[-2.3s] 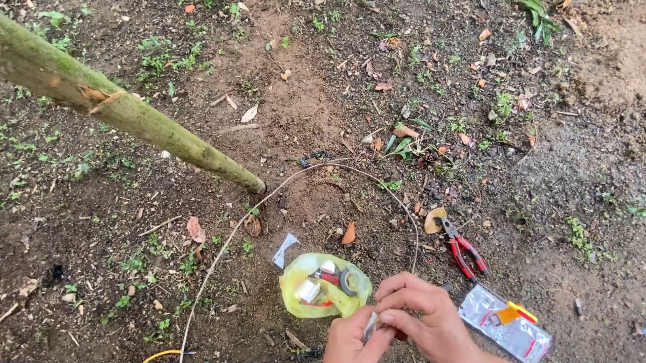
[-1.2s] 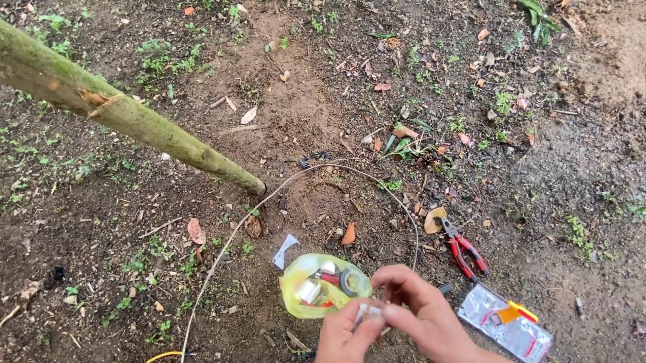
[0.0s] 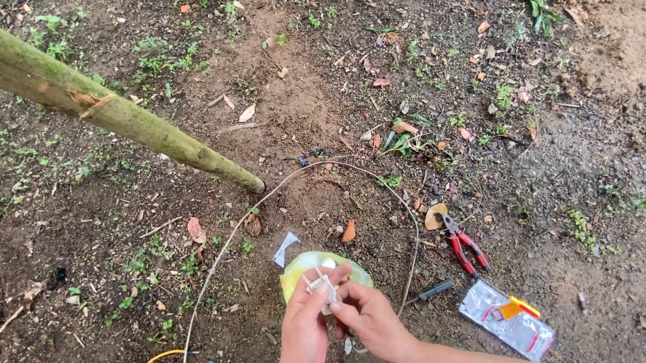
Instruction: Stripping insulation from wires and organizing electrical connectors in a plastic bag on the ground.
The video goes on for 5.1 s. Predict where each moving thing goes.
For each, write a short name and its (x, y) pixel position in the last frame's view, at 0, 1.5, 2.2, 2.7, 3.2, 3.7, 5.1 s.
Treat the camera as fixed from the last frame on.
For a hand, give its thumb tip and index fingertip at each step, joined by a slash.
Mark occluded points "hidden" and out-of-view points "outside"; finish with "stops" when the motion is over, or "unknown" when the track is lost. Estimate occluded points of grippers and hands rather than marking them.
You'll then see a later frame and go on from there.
white electrical connector: (323, 286) (329, 296) (332, 298) (331, 303) (333, 301) (333, 301) (330, 311)
left hand: (325, 285)/(333, 271) (335, 300)/(339, 288) (332, 300)/(342, 283) (333, 305)/(340, 292) (336, 303)/(343, 293) (330, 296)/(341, 287) (327, 312)/(332, 299)
right hand: (334, 307)/(334, 314) (340, 305)/(332, 313) (342, 312)/(335, 318) (341, 311)/(337, 327) (342, 311)/(343, 324) (344, 314)/(344, 327) (342, 330)/(339, 316)

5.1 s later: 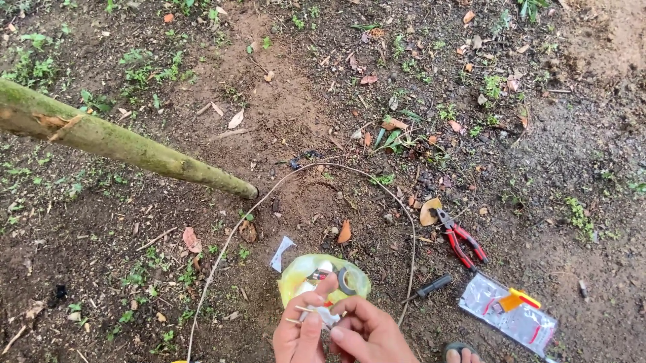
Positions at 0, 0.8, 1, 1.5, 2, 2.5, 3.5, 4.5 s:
white electrical connector: (322, 316) (321, 303) (321, 302) (326, 302) (328, 302) (330, 289) (321, 268) (321, 268)
left hand: (318, 317)/(323, 304) (325, 306)/(333, 291) (329, 306)/(337, 293) (334, 302)/(344, 295) (334, 304)/(340, 294) (325, 281)/(336, 271) (363, 305)/(378, 294) (374, 314)/(387, 312)
right hand: (336, 333)/(333, 319) (339, 331)/(332, 315) (336, 329)/(338, 316) (337, 329)/(345, 327) (342, 325)/(345, 324) (349, 315)/(348, 303) (361, 316)/(354, 321) (504, 310)/(498, 300)

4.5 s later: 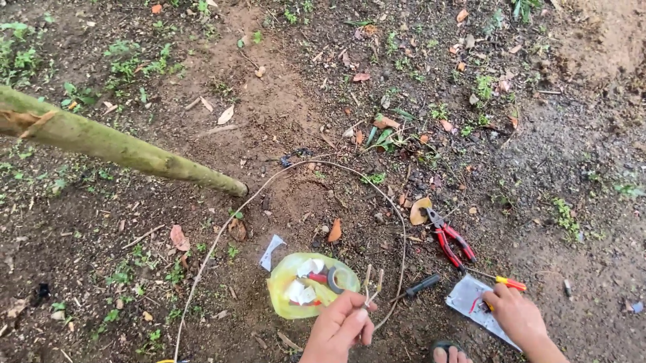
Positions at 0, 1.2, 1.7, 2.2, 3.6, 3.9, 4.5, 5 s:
red-handled pliers: (447, 235) (447, 235) (441, 232) (447, 231) (437, 328) (407, 327) (413, 333) (415, 332)
left hand: (362, 314)/(375, 312) (356, 315)/(369, 308) (356, 320)/(361, 312) (357, 324)/(362, 318) (357, 315)/(363, 311) (363, 325)/(363, 323) (367, 333)/(366, 328) (368, 333)/(367, 329)
right hand: (492, 308)/(487, 298) (462, 267)/(466, 267) (438, 257)/(453, 249) (450, 255)/(460, 257) (432, 321)/(421, 306) (428, 340)/(422, 334) (429, 344)/(427, 336) (428, 344)/(433, 342)

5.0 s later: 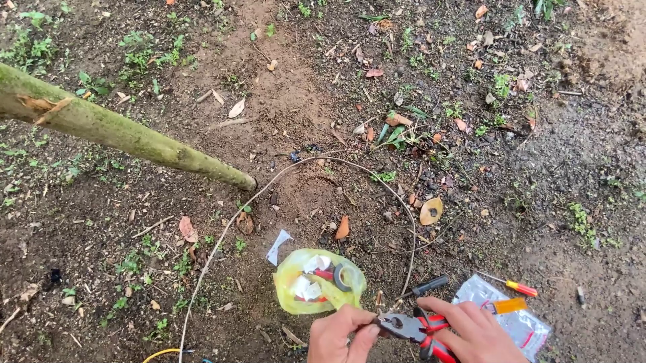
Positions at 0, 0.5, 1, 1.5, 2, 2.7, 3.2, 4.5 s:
red-handled pliers: (421, 332) (420, 330) (421, 330) (417, 332) (417, 333) (417, 332) (418, 334) (406, 331)
left hand: (373, 331)/(373, 326) (371, 327)/(373, 327) (369, 326)/(378, 327) (368, 325)/(373, 325) (370, 327)/(371, 321) (367, 329)/(371, 317) (364, 331)/(376, 324) (352, 305)/(361, 307)
right hand: (434, 344)/(440, 342) (434, 342)/(430, 334) (435, 343)/(424, 334) (437, 349)/(435, 345) (432, 346)/(431, 339) (433, 346)/(433, 341) (434, 348)/(437, 346) (422, 340)/(426, 337)

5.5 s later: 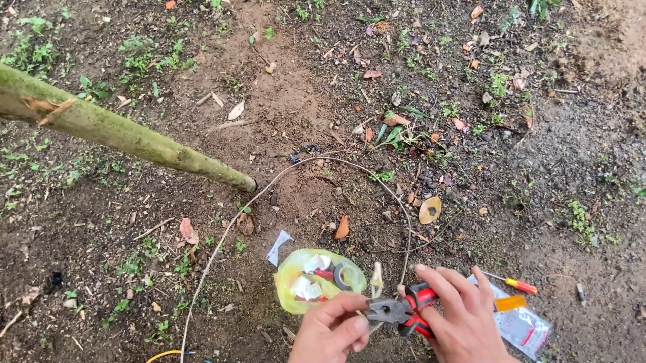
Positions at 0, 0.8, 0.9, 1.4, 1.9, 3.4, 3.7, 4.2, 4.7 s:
red-handled pliers: (407, 311) (397, 316) (397, 316) (414, 314) (407, 314) (399, 331) (441, 304) (411, 282) (424, 287)
left hand: (364, 325)/(369, 305) (362, 335)/(373, 325) (361, 334)/(374, 319) (355, 323)/(362, 310) (360, 335)/(376, 314) (360, 360)/(373, 341) (354, 342)/(365, 323) (382, 343)/(385, 336) (388, 344)/(392, 340)
right hand: (423, 326)/(420, 310) (409, 322)/(410, 310) (410, 318)/(415, 312) (423, 322)/(425, 312) (428, 316)/(409, 293) (426, 337)/(425, 322) (439, 323)/(425, 315) (399, 334)/(393, 330) (402, 340)/(411, 335)

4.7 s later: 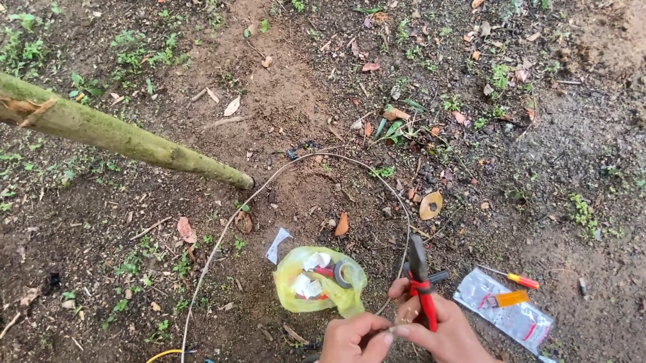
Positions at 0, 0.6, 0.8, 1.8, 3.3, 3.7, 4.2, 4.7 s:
red-handled pliers: (421, 281) (433, 332) (433, 335) (435, 298) (408, 303) (409, 306) (417, 311) (422, 313)
left hand: (385, 339)/(389, 335) (388, 332)/(385, 341) (388, 329)/(388, 338) (395, 326)/(389, 349) (374, 318)/(391, 302) (377, 320)/(387, 312) (377, 325)/(386, 321) (355, 296)/(356, 290)
right hand: (400, 335)/(408, 330) (405, 348)/(404, 345) (403, 348)/(404, 338) (407, 333)/(408, 329) (441, 319)/(428, 300) (427, 316)/(429, 309) (432, 318)/(431, 314) (425, 322)/(423, 310)

